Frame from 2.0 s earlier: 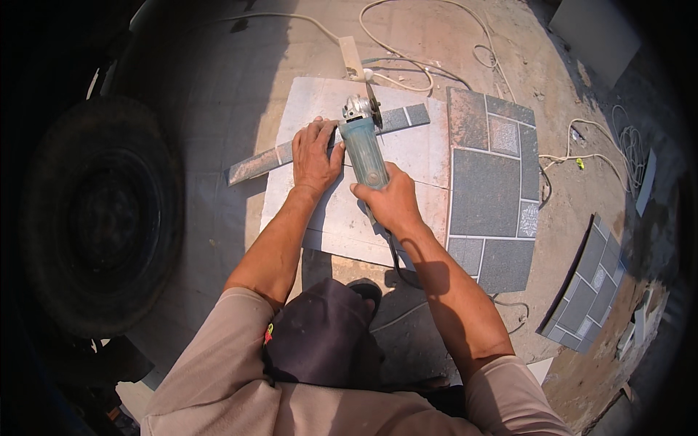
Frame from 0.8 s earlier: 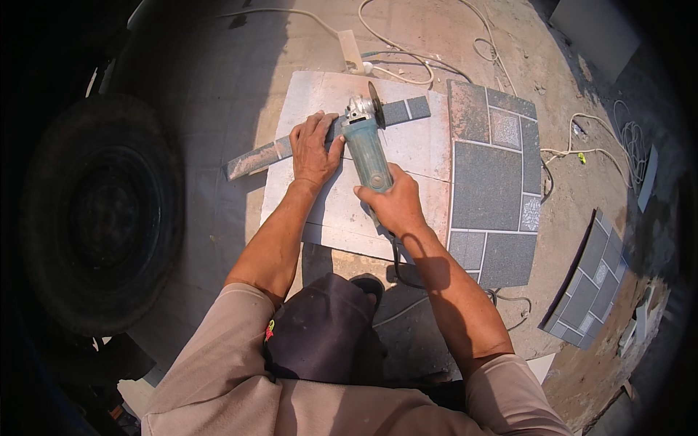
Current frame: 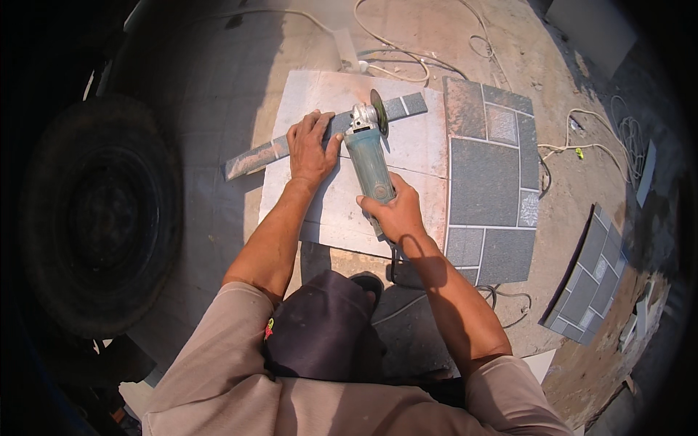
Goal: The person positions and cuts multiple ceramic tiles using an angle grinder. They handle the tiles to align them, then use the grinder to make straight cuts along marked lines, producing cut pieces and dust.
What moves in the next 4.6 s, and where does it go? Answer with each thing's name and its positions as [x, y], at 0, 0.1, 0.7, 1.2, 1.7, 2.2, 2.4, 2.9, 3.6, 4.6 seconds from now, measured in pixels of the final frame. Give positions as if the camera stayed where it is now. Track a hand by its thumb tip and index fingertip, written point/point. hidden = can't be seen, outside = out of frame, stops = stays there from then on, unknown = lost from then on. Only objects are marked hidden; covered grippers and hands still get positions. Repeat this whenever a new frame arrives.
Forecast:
teal angle grinder: [370, 161] [390, 178] [556, 293] [561, 330] [556, 356] [559, 361] [556, 358] [555, 362] [561, 367] [559, 349]
long narrow grey tile strip: [297, 142] [299, 139] [246, 202] [254, 252] [272, 261] hidden hidden hidden hidden hidden
large grey patterned tile with dusty corner: [489, 182] [489, 182] [489, 182] [489, 182] [489, 182] [489, 182] [489, 182] [482, 195] [534, 165] [443, 184]
left hand: [338, 138]/[331, 114] [340, 137]/[333, 114] [254, 177]/[232, 166] [267, 246]/[242, 249] [303, 223]/[293, 219] [482, 161]/[491, 144] [511, 189]/[532, 179] [511, 196]/[523, 184] [589, 131]/[561, 89] [425, 143]/[404, 149]
right hand: [363, 201]/[374, 183] [381, 221]/[393, 197] [532, 317]/[538, 309] [536, 350]/[539, 343] [537, 369]/[535, 367] [535, 376]/[535, 370] [533, 376]/[534, 370] [530, 381]/[530, 374] [536, 381]/[537, 374] [536, 365]/[536, 359]

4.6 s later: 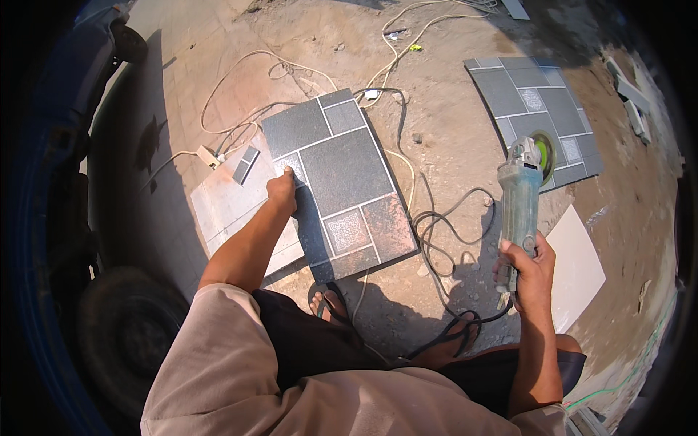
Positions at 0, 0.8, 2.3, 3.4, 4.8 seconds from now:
teal angle grinder: [520, 202] [498, 182] [336, 104] [348, 125] [346, 148]
left hand: [289, 166]/[287, 182] [298, 188]/[277, 172] [290, 210]/[275, 152] stops
right hand: [506, 242]/[509, 236] [484, 222]/[490, 216] [329, 128]/[352, 118] [343, 153]/[367, 142] [342, 184]/[365, 165]

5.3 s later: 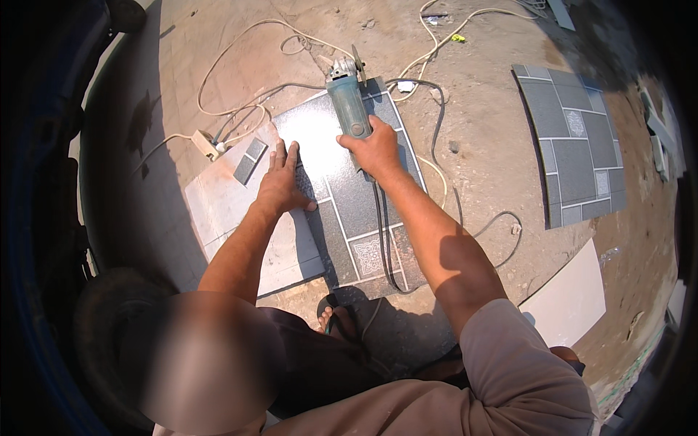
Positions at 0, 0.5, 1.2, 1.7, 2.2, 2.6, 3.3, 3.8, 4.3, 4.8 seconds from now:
teal angle grinder: [349, 105] [350, 105] [351, 105] [353, 107] [358, 119] [361, 130] [369, 154] [374, 168] [378, 185] [384, 199]
right hand: [338, 140]/[358, 130] [341, 138]/[359, 130] [343, 137]/[357, 132] [347, 140]/[364, 133] [350, 154]/[371, 141] [354, 166]/[371, 156] [362, 192]/[379, 181] [367, 206]/[385, 194] [371, 226]/[392, 207] [376, 242]/[403, 218]

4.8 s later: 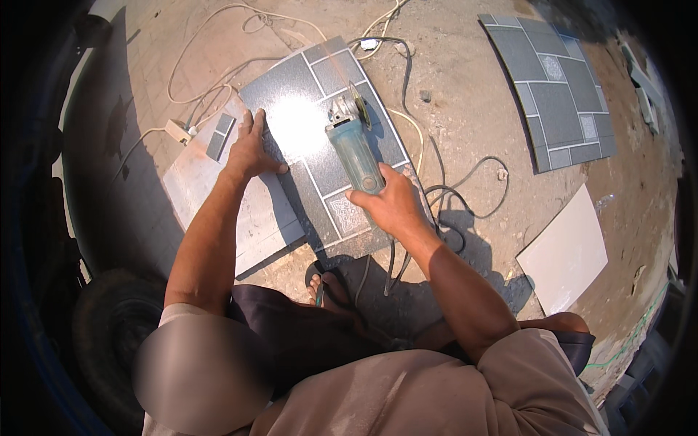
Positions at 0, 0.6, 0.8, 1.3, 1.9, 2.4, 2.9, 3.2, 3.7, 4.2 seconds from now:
teal angle grinder: [356, 153] [357, 160] [349, 142] [322, 82] [313, 67] [317, 74] [319, 76] [319, 79] [324, 84] [327, 89]
right hand: [351, 196]/[379, 171] [354, 201]/[379, 177] [345, 182]/[368, 163] [315, 116]/[341, 102] [307, 98]/[330, 88] [312, 106]/[336, 95] [313, 110]/[340, 96] [314, 113]/[341, 98] [319, 119]/[342, 105] [322, 125]/[343, 113]

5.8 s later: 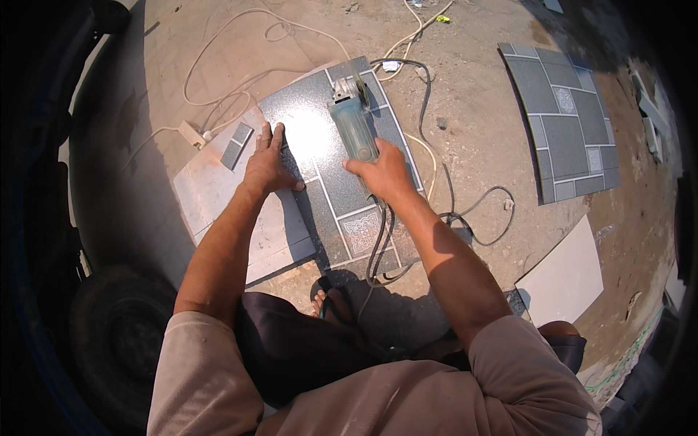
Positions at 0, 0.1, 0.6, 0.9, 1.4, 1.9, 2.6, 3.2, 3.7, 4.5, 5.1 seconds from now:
teal angle grinder: [353, 128] [354, 130] [356, 135] [357, 138] [361, 147] [362, 152] [368, 164] [372, 172] [373, 177] [532, 182] [499, 179]
large grey patterned tile with dusty corner: [338, 161] [338, 161] [338, 162] [338, 162] [339, 161] [338, 160] [338, 160] [338, 161] [338, 162] [357, 163] [371, 171]
right hand: [346, 166]/[374, 147] [347, 168]/[375, 149] [350, 171]/[372, 158] [351, 175]/[372, 163] [355, 185]/[374, 172] [357, 189]/[379, 174] [363, 202]/[384, 184] [365, 210]/[383, 192] [368, 215]/[383, 198] [508, 208]/[514, 201] [474, 213]/[481, 202]

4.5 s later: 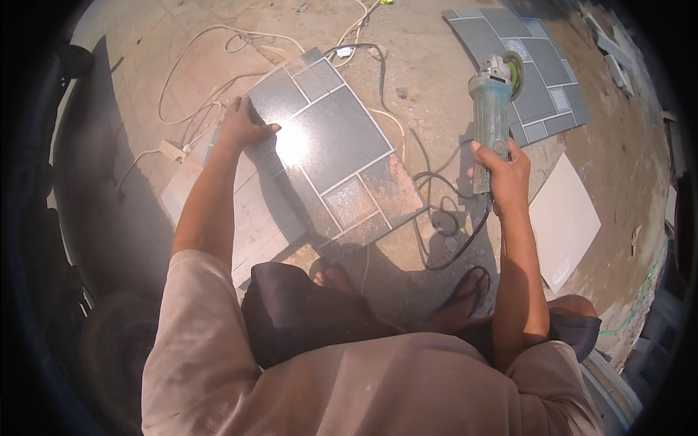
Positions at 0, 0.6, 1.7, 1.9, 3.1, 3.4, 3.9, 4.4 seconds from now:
teal angle grinder: [492, 118] [461, 123] [333, 114] [332, 114] [336, 123] [339, 129] [340, 132] [332, 114]
large grey patterned tile with dusty corner: [330, 147] [344, 150] [359, 146] hidden hidden [361, 147] [362, 146] hidden
left hand: [274, 130]/[243, 97] [294, 182]/[247, 185] [294, 221]/[275, 147] unknown
right hand: [475, 146]/[481, 141] [444, 158]/[450, 149] [329, 148]/[344, 141] [331, 147]/[344, 139] [331, 158]/[347, 150] [335, 164]/[350, 156] [336, 168]/[351, 159] [325, 147]/[343, 142]

